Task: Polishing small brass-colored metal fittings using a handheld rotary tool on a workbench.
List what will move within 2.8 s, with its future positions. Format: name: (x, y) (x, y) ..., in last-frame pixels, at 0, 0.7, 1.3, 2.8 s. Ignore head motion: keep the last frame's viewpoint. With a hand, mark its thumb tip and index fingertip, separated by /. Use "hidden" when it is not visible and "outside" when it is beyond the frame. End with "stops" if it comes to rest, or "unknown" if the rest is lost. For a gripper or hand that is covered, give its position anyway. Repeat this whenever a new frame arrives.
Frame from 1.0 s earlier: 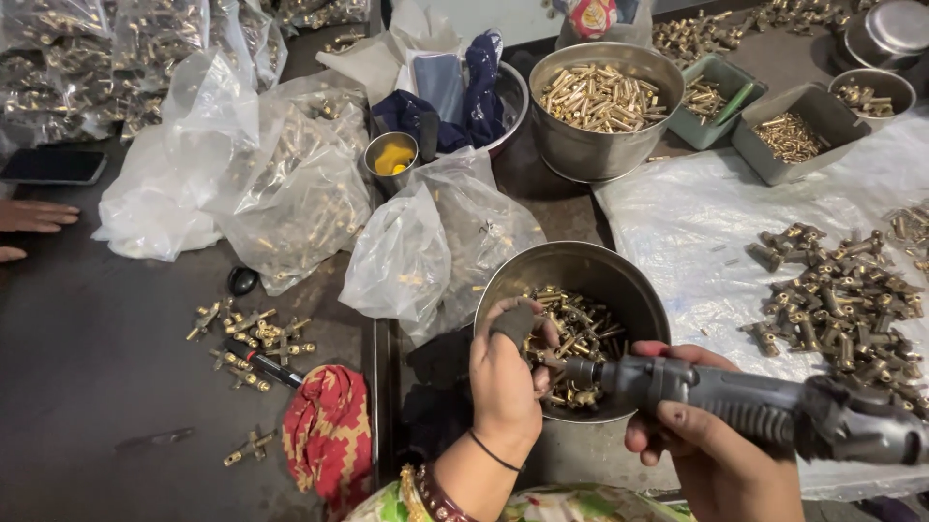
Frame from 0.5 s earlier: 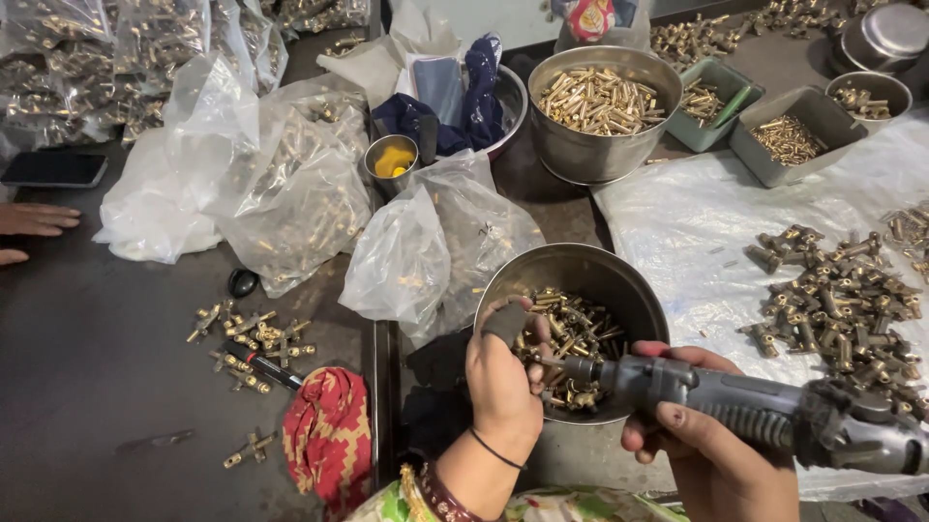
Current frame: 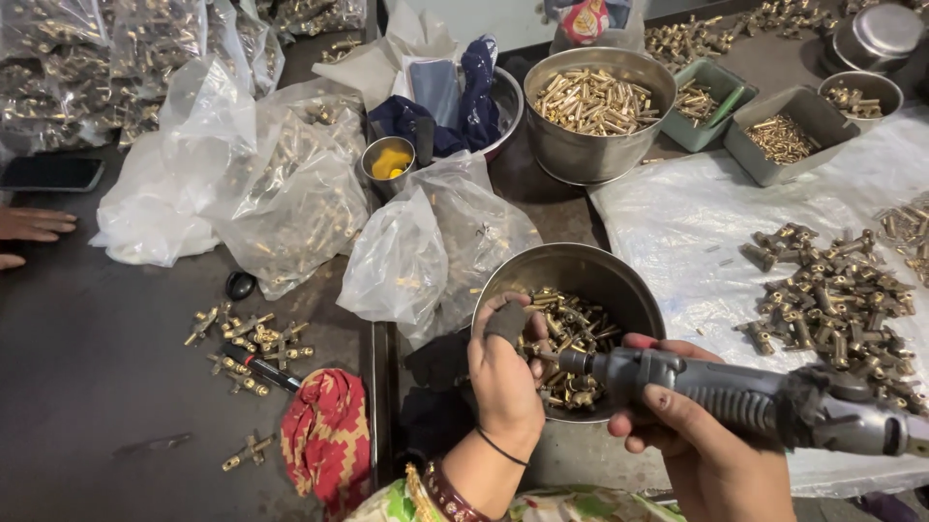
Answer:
gray handheld rotary tool: (733, 397) (755, 415) (767, 423) (762, 428)
left hand: (509, 308)/(522, 301) (503, 302)/(522, 301) (546, 329)/(537, 328) (545, 317)/(553, 274)
right hand: (654, 394)/(639, 345) (669, 411)/(683, 347) (696, 412)/(718, 354) (681, 427)/(718, 366)

